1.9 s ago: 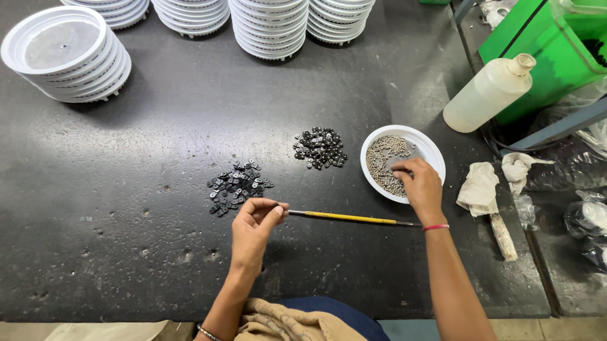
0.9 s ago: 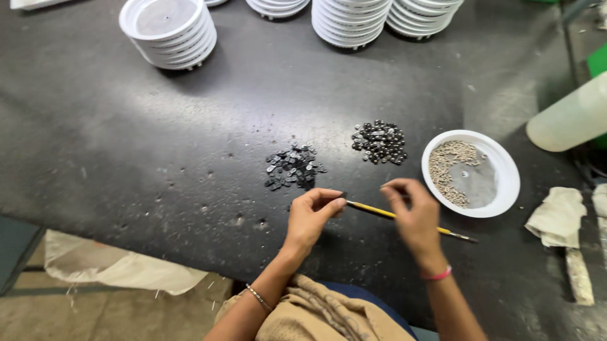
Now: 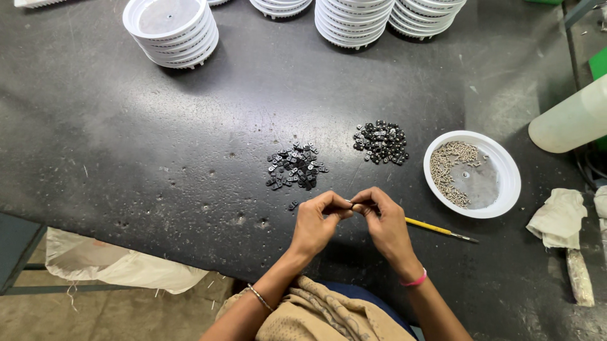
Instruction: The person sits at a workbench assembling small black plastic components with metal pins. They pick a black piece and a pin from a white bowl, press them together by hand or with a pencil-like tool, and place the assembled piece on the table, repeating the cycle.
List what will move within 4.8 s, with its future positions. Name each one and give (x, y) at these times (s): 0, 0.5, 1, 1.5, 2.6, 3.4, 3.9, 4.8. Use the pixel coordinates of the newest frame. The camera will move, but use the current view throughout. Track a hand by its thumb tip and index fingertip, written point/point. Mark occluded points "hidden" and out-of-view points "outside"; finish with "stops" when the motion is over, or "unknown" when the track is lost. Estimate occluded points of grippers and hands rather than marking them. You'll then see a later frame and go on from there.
yellow pencil-like tool: (414, 223) (414, 223) (414, 223) (414, 223) (414, 223) (414, 223) (414, 223) (421, 235)
white bowl of metal pins: (472, 174) (472, 174) (472, 174) (472, 174) (487, 185) stops
small black plastic piece: (352, 204) (381, 144) hidden hidden hidden hidden hidden hidden
small black plastic piece: hidden hidden hidden (277, 168) (279, 168) (291, 175) (285, 175) (271, 169)
left hand: (343, 211)/(348, 206) (313, 182)/(308, 168) (256, 174)/(255, 169) (278, 170)/(273, 166) (275, 169)/(276, 170) (286, 175)/(288, 176) (279, 175)/(282, 175) (267, 170)/(269, 164)
right hand: (360, 206)/(356, 201) (383, 143)/(384, 139) (374, 195)/(374, 190) (369, 223)/(370, 216) (440, 202)/(453, 195) (379, 139)/(405, 124) (300, 179)/(322, 152) (412, 241)/(414, 234)

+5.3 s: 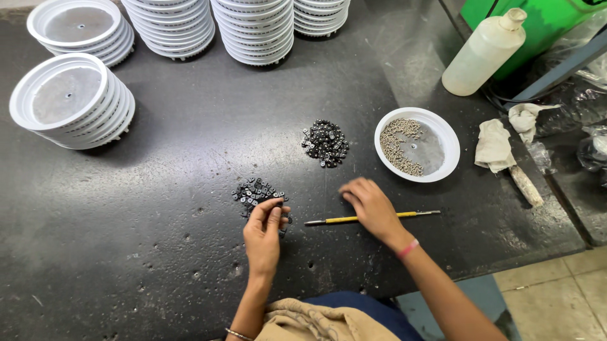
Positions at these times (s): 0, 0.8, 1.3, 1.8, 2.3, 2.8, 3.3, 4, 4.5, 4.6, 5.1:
small black plastic piece: (280, 205) (290, 219) (301, 209) (318, 204) (322, 209) (323, 216) (304, 211) (295, 213) (304, 213) (306, 212) (314, 204)
left hand: (278, 209)/(281, 200) (288, 224)/(290, 217) (299, 214)/(301, 207) (317, 210)/(315, 204) (319, 215)/(318, 211) (322, 221)/(321, 218) (301, 218)/(299, 214) (292, 217)/(292, 209) (300, 217)/(300, 212) (303, 214)/(303, 210) (311, 210)/(313, 203)
right hand: (346, 198)/(344, 194) (397, 152)/(397, 145) (383, 149)/(386, 148) (330, 202)/(331, 197) (327, 207)/(329, 203) (334, 213)/(326, 210) (352, 178)/(351, 174) (390, 144)/(391, 141) (338, 206)/(334, 203) (335, 211)/(330, 208) (325, 207)/(325, 202)

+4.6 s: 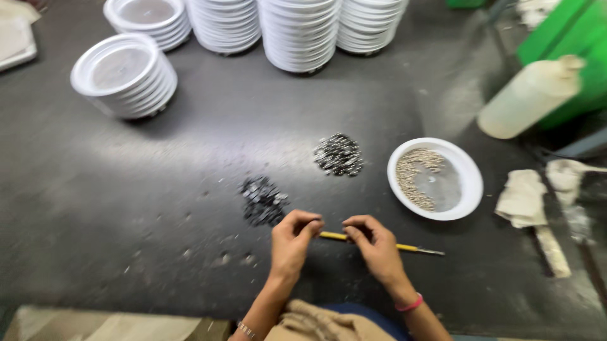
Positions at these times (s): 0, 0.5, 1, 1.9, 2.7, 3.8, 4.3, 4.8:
yellow pencil-like tool: (398, 246) (398, 246) (398, 246) (398, 246) (384, 222) (382, 227) (387, 229) (386, 229)
small black plastic piece: (321, 222) (330, 216) (334, 220) (337, 225) (314, 198) (315, 210) stops
left hand: (317, 223)/(318, 220) (326, 221)/(330, 215) (329, 224)/(329, 221) (335, 230)/(333, 227) (313, 202)/(315, 194) (315, 214)/(317, 206) stops
right hand: (349, 228)/(346, 224) (341, 222)/(341, 217) (339, 222)/(340, 219) (341, 226)/(339, 221) (366, 215)/(364, 207) (353, 223)/(355, 215) (356, 223)/(354, 219) (358, 221)/(357, 219)

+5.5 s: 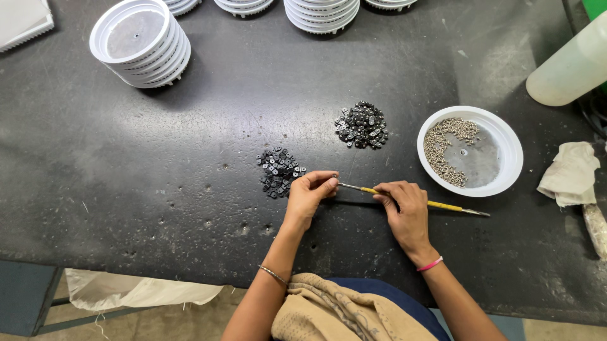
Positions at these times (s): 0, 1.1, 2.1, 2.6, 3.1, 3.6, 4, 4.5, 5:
yellow pencil-like tool: (414, 200) (415, 202) (412, 200) (413, 200) (412, 200) (412, 199) (411, 200) (409, 198) (412, 212)
small black plastic piece: (337, 180) (338, 181) (336, 182) (336, 180) (335, 181) (333, 180) (333, 179) (329, 177) (318, 172)
left hand: (334, 181)/(336, 175) (337, 185)/(338, 179) (336, 184)/(336, 178) (336, 185)/(336, 178) (334, 184)/(335, 177) (333, 185)/(334, 178) (332, 184)/(332, 178) (328, 180)/(330, 174) (316, 170)/(324, 165)

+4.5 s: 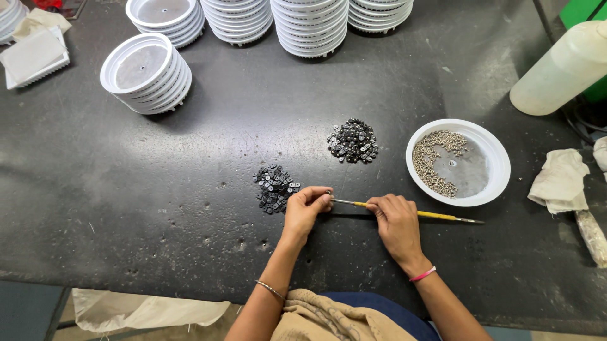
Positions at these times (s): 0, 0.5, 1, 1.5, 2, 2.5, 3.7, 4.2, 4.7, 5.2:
yellow pencil-like tool: (406, 211) (409, 226) stops
small black plastic piece: (329, 193) (319, 188) (331, 143) hidden hidden hidden hidden hidden hidden hidden
small black plastic piece: hidden hidden hidden hidden (284, 193) (283, 194) (356, 186) (361, 190) (364, 194) (364, 195)
left hand: (328, 196)/(331, 190) (316, 187)/(324, 182) (322, 138)/(324, 127) (258, 187)/(255, 184) (284, 196)/(278, 192) (282, 196)/(277, 192) (353, 189)/(356, 180) (357, 193)/(356, 190) (359, 198)/(359, 194) (358, 199)/(359, 195)
right hand: (368, 207)/(370, 205) (368, 202)/(371, 201) (373, 199)/(373, 199) (378, 202)/(379, 202) (380, 202)/(381, 203) (413, 187)/(416, 182) (429, 171)/(427, 164) (367, 191)/(368, 187) (368, 194)/(369, 192) (369, 196)/(367, 192)

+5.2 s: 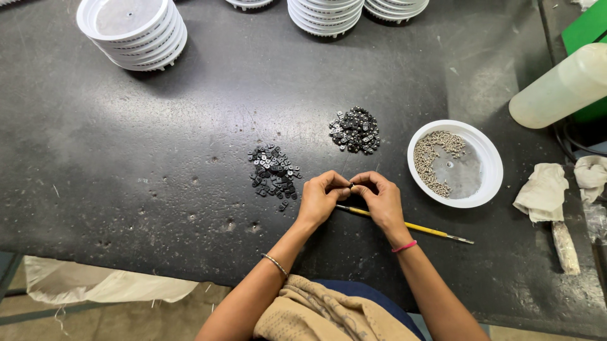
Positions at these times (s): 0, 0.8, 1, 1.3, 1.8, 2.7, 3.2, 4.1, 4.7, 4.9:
small black plastic piece: (351, 186) (330, 171) (332, 171) (332, 167) (332, 172) (344, 181) (344, 184) (343, 184) (330, 166) (330, 166)
left hand: (345, 189)/(347, 185) (327, 170)/(330, 164) (327, 169)/(330, 165) (329, 166)/(333, 161) (331, 171)/(334, 168) (339, 182)/(339, 179) (339, 185)/(339, 183) (340, 186)/(342, 184) (324, 165)/(325, 162) (323, 165)/(326, 162)
right hand: (356, 187)/(354, 183) (448, 159)/(451, 152) (436, 153)/(438, 149) (439, 147)/(440, 146) (355, 182)/(357, 179) (349, 184)/(354, 181) (349, 185)/(353, 180) (352, 184)/(350, 182) (364, 210)/(368, 198) (380, 212)/(382, 206)

